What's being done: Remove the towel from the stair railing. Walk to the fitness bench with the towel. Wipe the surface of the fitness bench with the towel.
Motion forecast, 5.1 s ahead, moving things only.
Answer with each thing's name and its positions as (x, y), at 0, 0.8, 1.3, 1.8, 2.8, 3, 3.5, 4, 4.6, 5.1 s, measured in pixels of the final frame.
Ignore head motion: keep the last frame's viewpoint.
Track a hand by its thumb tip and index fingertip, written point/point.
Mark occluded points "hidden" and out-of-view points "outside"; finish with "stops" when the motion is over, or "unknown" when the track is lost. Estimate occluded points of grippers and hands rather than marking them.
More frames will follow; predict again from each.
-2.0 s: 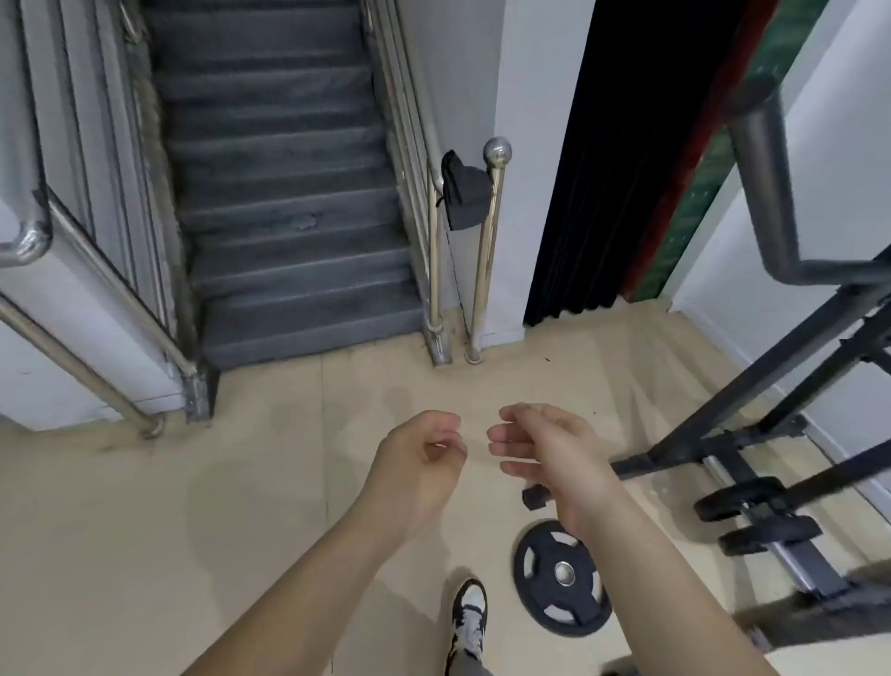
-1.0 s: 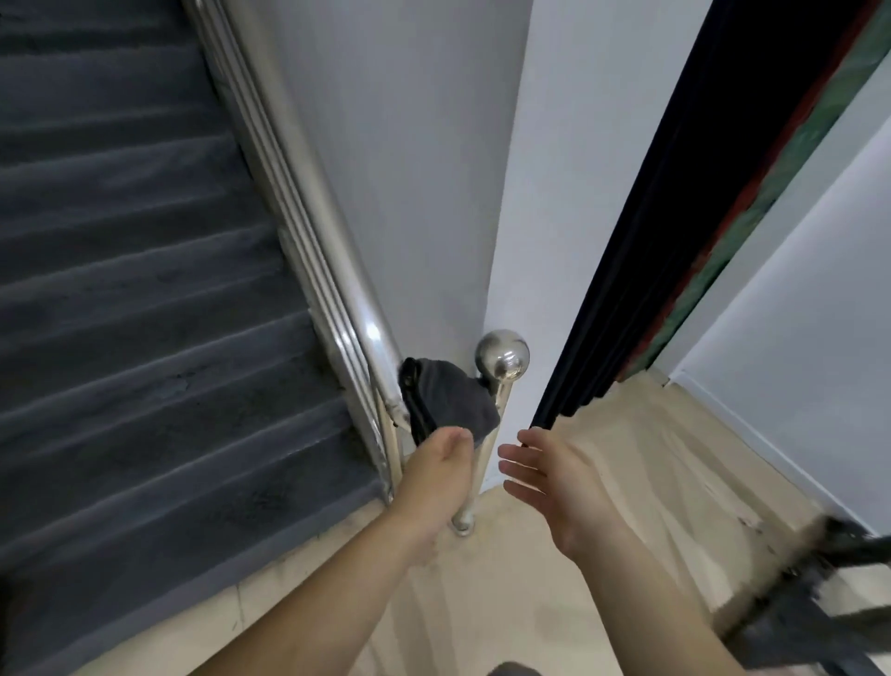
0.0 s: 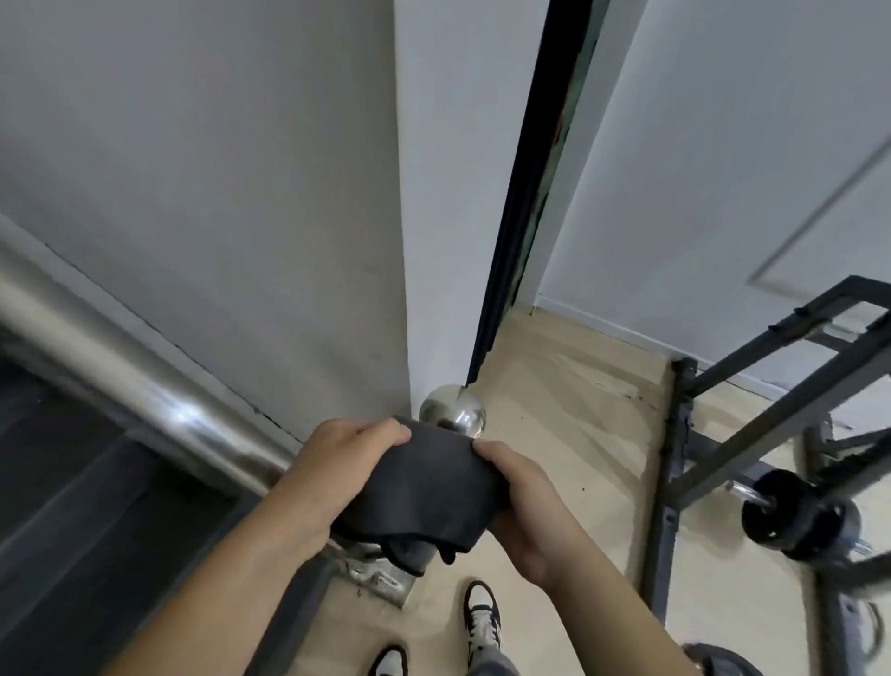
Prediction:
gray towel with green trim: (422, 491) hidden hidden hidden outside outside outside outside outside outside

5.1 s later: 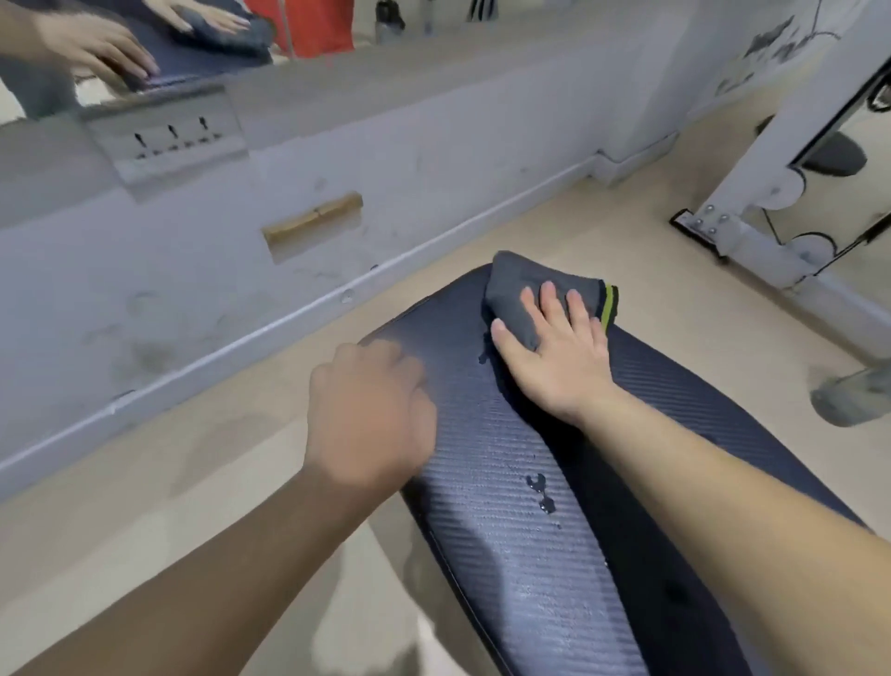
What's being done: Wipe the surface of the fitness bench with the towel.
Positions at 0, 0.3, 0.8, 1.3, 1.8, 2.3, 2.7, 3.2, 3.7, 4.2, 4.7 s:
gray towel with green trim: (543, 297) (513, 322) (483, 412) (460, 335) (547, 407) (691, 505) (693, 460) (662, 563) (689, 490) (580, 605) (863, 632)
left hand: (414, 399)/(417, 391) (399, 415)/(414, 388) (402, 462)/(400, 403) (365, 458)/(385, 410) (373, 520)/(396, 453) (498, 594)/(519, 538) (516, 577)/(513, 561) (514, 573)/(516, 560) (477, 565)/(506, 519) (473, 603)/(519, 545) outside/(605, 649)
right hand: (496, 323)/(526, 288) (466, 360)/(482, 313) (454, 476)/(460, 400) (410, 377)/(435, 321) (502, 456)/(528, 391) (627, 553)/(659, 478) (663, 503)/(675, 439) (614, 646)/(632, 538) (619, 525)/(658, 462) outside/(545, 571) (762, 646)/(807, 579)

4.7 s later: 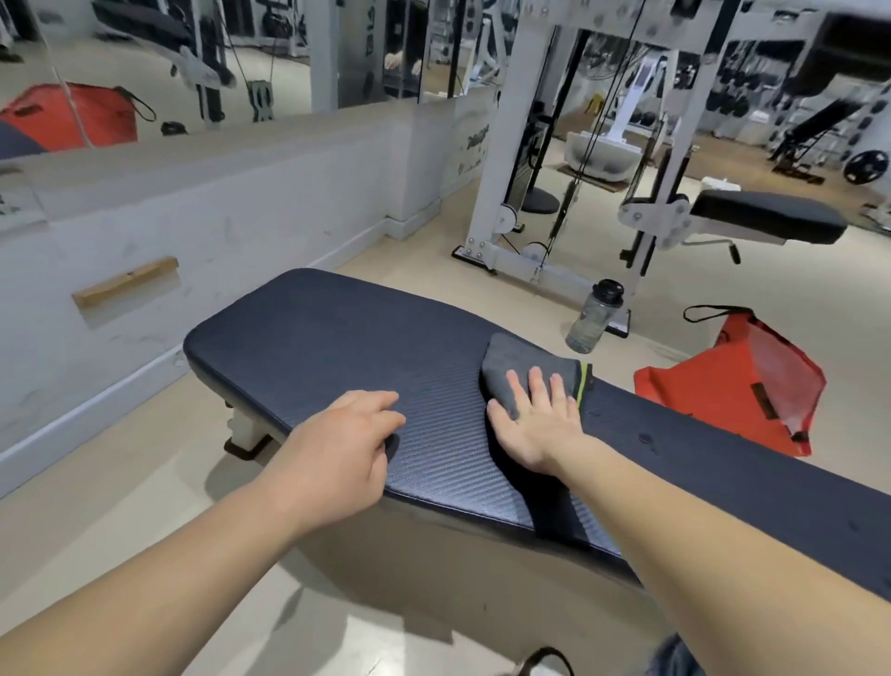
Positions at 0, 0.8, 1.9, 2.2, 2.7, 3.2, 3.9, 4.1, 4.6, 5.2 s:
gray towel with green trim: (532, 376) (531, 461) (644, 427) (580, 424) (579, 442) (644, 456) (696, 492) (724, 501) (854, 506) (842, 592)
left hand: (372, 442)/(399, 423) (580, 508)/(541, 434) (679, 466)/(655, 415) (590, 453)/(576, 408) (597, 475)/(577, 428) (671, 486)/(649, 436) (743, 542)/(709, 475) (778, 542)/(722, 479) outside/(862, 495) (886, 635)/(845, 557)
right hand: (491, 403)/(512, 371) (663, 445)/(654, 440) (739, 446)/(705, 440) (716, 443)/(679, 436) (713, 450)/(687, 458) (761, 455)/(730, 449) outside outside outside outside

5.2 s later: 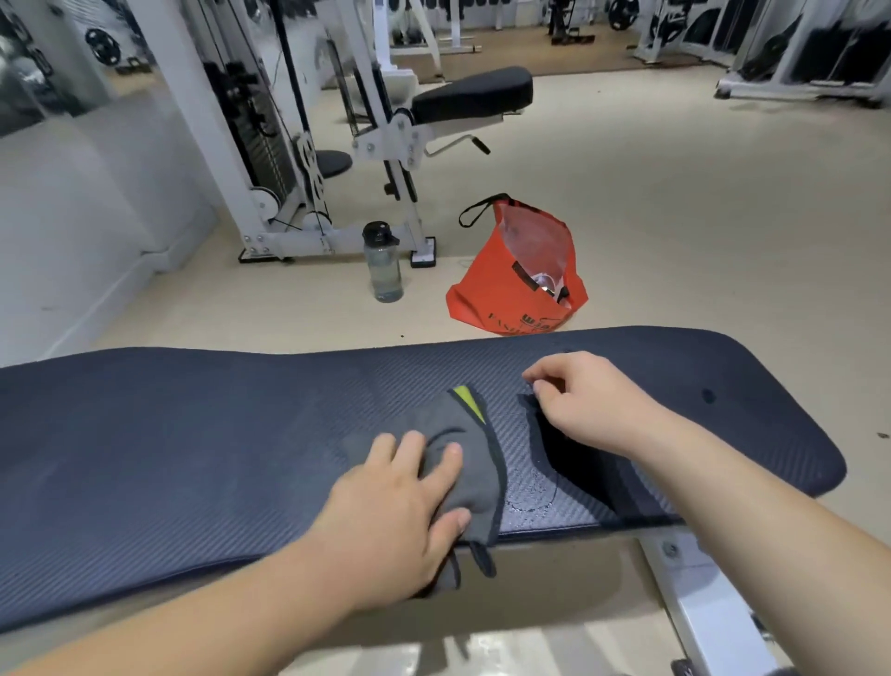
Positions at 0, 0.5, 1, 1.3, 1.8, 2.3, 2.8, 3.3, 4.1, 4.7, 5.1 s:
gray towel with green trim: (443, 474) (457, 495) (534, 410) (500, 469) (594, 369) (660, 374) (779, 412) (725, 428) (750, 385) (425, 338) (448, 332)
left hand: (466, 499)/(458, 432) (484, 485)/(475, 435) (406, 408)/(429, 389) (442, 403)/(467, 389) (441, 402)/(467, 378) (489, 409)/(519, 385) (594, 443)/(609, 440) (586, 444)/(606, 433) (575, 404)/(592, 390) (399, 368)/(417, 350) (379, 365)/(396, 350)
right hand: (543, 381)/(523, 378) (489, 409)/(473, 400) (507, 408)/(522, 359) (461, 504)/(472, 418) (545, 378)/(576, 339) (613, 393)/(637, 350) (734, 422)/(756, 382) (695, 456)/(700, 400) (715, 390)/(747, 361) (411, 346)/(434, 336) (434, 331)/(455, 333)

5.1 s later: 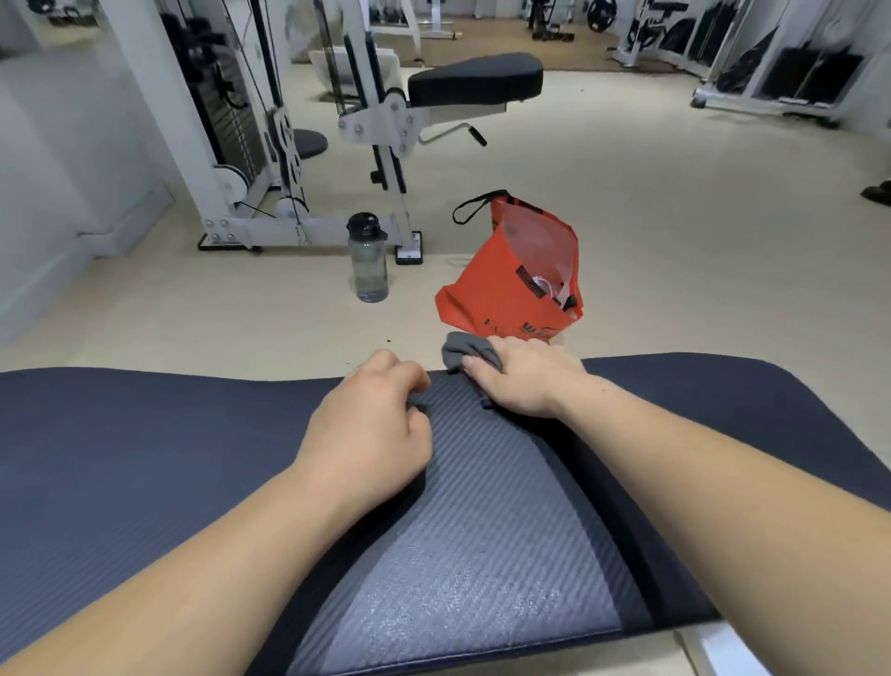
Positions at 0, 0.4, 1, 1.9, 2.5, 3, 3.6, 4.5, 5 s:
gray towel with green trim: (476, 355) (687, 348) (854, 448) outside outside outside outside outside outside
left hand: (408, 406)/(426, 385) (598, 440)/(614, 420) (685, 520)/(698, 500) (366, 648)/(411, 603) outside outside outside outside outside
right hand: (463, 356)/(481, 355) (686, 351)/(693, 353) (860, 446)/(875, 447) (373, 662)/outside outside (372, 625)/outside (189, 593)/(242, 631) outside outside

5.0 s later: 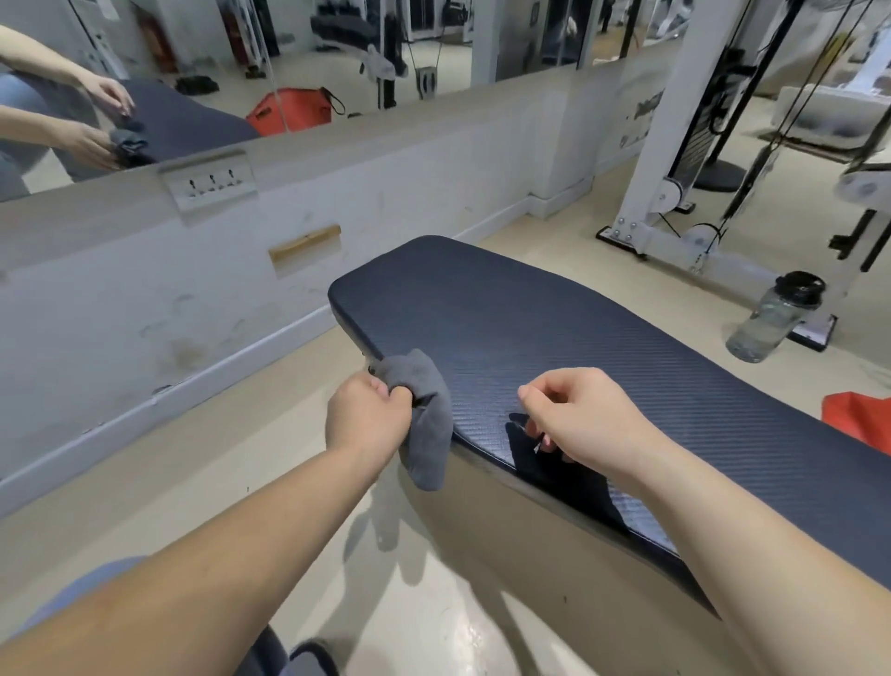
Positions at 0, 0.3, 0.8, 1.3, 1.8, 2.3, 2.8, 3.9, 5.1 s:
gray towel with green trim: (419, 411) (415, 410) (457, 443) (455, 403) (479, 384) (403, 303) (479, 345) (522, 277) (625, 451)
left hand: (392, 394)/(386, 402) (426, 379)/(405, 397) (457, 410)/(463, 420) (436, 367)/(423, 361) (501, 419)/(486, 358) (409, 319)/(401, 285) (465, 371)/(485, 328) (543, 290)/(538, 264) (636, 499)/(642, 429)
right hand: (526, 387)/(530, 421) (516, 392)/(527, 426) (490, 373)/(511, 415) (511, 379)/(512, 382) (519, 357)/(508, 365) (471, 334)/(466, 345) (529, 315)/(532, 309) (644, 328)/(631, 307) (665, 421)/(653, 419)

